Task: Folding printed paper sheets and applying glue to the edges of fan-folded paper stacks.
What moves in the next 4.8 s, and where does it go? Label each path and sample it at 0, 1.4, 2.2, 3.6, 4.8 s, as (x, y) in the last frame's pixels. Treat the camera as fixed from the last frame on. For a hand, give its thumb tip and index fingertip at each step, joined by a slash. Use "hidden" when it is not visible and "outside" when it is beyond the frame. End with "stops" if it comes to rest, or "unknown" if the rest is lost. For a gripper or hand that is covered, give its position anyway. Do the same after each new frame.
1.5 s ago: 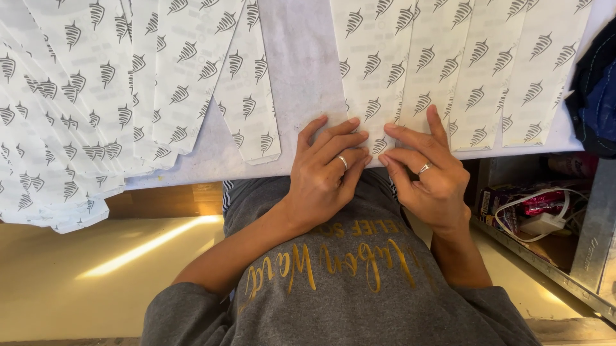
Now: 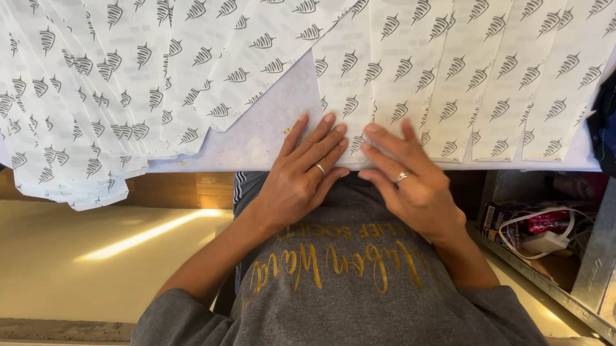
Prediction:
printed white paper sleeve: (262, 58) (295, 78) (283, 86) (280, 89) (256, 88)
printed white paper sleeve: hidden (198, 79) (198, 79) (193, 70) (228, 95)
left hand: (351, 168)/(349, 139) (319, 141)/(295, 96) (291, 147)/(286, 129) (234, 127)/(209, 92) (241, 170)/(238, 155)
right hand: (362, 168)/(366, 144) (362, 151)/(351, 145) (339, 157)/(326, 145) (309, 154)/(303, 153) (250, 167)/(254, 156)

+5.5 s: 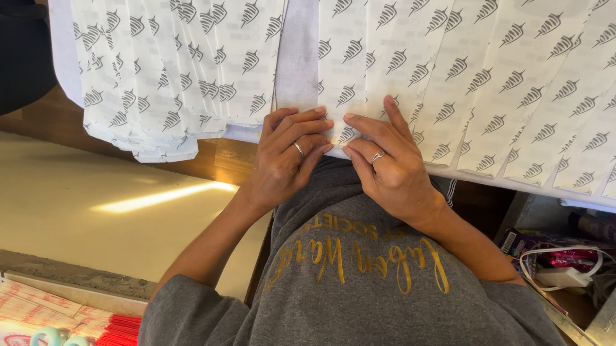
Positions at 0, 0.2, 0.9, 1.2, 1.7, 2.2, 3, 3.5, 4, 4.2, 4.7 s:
pile of printed paper sleeves: (159, 77) (159, 77) (159, 74) (146, 72) (135, 69) (127, 85) stops
printed white paper sleeve: hidden hidden hidden hidden (164, 39) (189, 27) (292, 64) (297, 73) stops
left hand: (329, 142)/(327, 144) (332, 139)/(328, 137) (259, 58)/(245, 11) (204, 68)/(189, 19) (188, 66)/(164, 22) (198, 51)/(198, 42) (299, 90)/(304, 50) (287, 115)/(286, 101) (289, 145)/(287, 138) (288, 138)/(286, 135) (288, 132)/(288, 120)
right hand: (347, 142)/(352, 146) (345, 139)/(351, 143) (352, 139)/(349, 136) (351, 138)/(348, 133) (350, 138)/(348, 136) (351, 139)/(349, 136) (355, 140)/(346, 127) (352, 141)/(330, 130) (294, 145)/(299, 140) (294, 137)/(302, 138) (303, 136)/(306, 137)

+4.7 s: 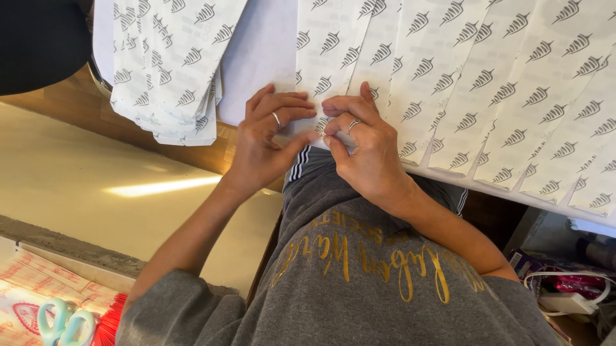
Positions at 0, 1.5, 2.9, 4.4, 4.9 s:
printed white paper sleeve: (325, 71) (324, 73) (340, 31) stops
printed white paper sleeve: (197, 58) (274, 41) (272, 66) (303, 40) (303, 40)
left hand: (313, 127)/(315, 115) (268, 81)/(273, 52) (255, 117)/(252, 116) (395, 113)/(408, 124) (597, 150)/(598, 162)
right hand: (326, 133)/(330, 134) (332, 131)/(320, 122) (270, 118)/(277, 122) outside unknown

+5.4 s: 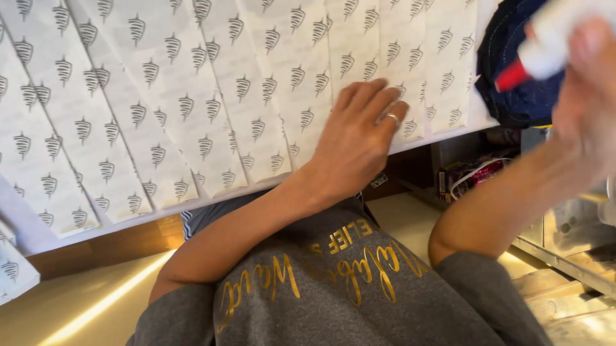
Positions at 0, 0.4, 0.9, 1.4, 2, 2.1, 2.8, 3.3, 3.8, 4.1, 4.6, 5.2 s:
white glue bottle with red nozzle: (563, 38) (564, 135) (531, 134) (538, 135) (546, 138) (547, 141) (541, 132) (544, 137) (497, 137) (464, 141) (482, 139) (503, 141)
left hand: (384, 115)/(401, 105) (439, 113)/(434, 121) (437, 139)/(439, 118) (438, 140)/(439, 118) (449, 137)/(439, 119) (451, 129)/(441, 117) (423, 117)/(439, 111) (427, 115)/(442, 112) (401, 144)/(402, 128) (401, 156)/(404, 124) (386, 127)/(403, 123) (368, 125)/(389, 117)
right hand: (579, 36)/(567, 21) (564, 144)/(605, 125) (510, 140)/(568, 145) (521, 141)/(594, 134) (544, 142)/(593, 130) (546, 148)/(591, 130) (528, 136)/(580, 122) (557, 141)/(582, 130) (483, 151)/(534, 149) (444, 154)/(459, 138) (465, 150)/(520, 144) (495, 155)/(544, 142)

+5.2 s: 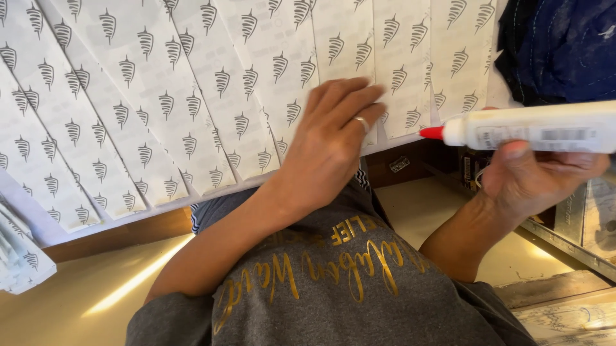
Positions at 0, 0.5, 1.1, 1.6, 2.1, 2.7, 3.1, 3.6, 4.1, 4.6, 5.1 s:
white glue bottle with red nozzle: (529, 130) (432, 139) (444, 145) (482, 134) (466, 139) (345, 158) (402, 145) (377, 149) (334, 158) (288, 163) (285, 169)
left hand: (362, 115)/(385, 106) (349, 162)/(355, 130) (350, 137)/(351, 133) (335, 144)/(359, 123) (301, 130)/(332, 118) (307, 173)/(300, 145) (295, 153)/(296, 147) (274, 158)/(295, 144) (247, 170)/(238, 161) (255, 186)/(239, 158) (230, 169)/(241, 157)
right hand: (518, 146)/(582, 131) (408, 158)/(431, 130) (421, 156)/(466, 130) (464, 147)/(530, 139) (454, 153)/(514, 138) (325, 180)/(339, 141) (391, 157)/(445, 144) (363, 166)/(417, 143) (317, 182)/(332, 143) (273, 183)/(275, 149) (269, 191)/(275, 152)

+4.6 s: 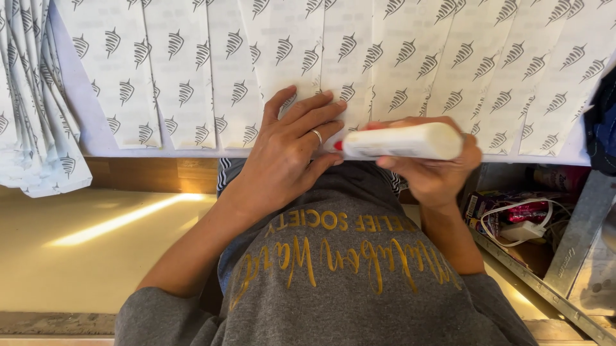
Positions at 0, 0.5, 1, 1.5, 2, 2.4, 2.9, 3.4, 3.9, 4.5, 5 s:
white glue bottle with red nozzle: (402, 142) (397, 147) (434, 147) (346, 145) (379, 140) (338, 145) (340, 138) (259, 126) (306, 132) (321, 121) (227, 127)
left hand: (346, 156)/(342, 124) (324, 133)/(343, 124) (287, 125)/(310, 112) (286, 164)/(289, 124) (288, 146)/(285, 127) (265, 139)/(284, 126) (228, 128)/(219, 135) (232, 155)/(212, 145) (231, 137)/(222, 133) (211, 137)/(211, 126) (180, 155)/(170, 134)
right hand: (375, 158)/(395, 125) (371, 163)/(391, 128) (420, 159)/(481, 147) (321, 165)/(340, 130) (360, 157)/(380, 130) (316, 164)/(333, 129) (321, 157)/(335, 122) (244, 149)/(257, 126) (286, 151)/(301, 118) (308, 137)/(323, 113) (217, 149)/(230, 124)

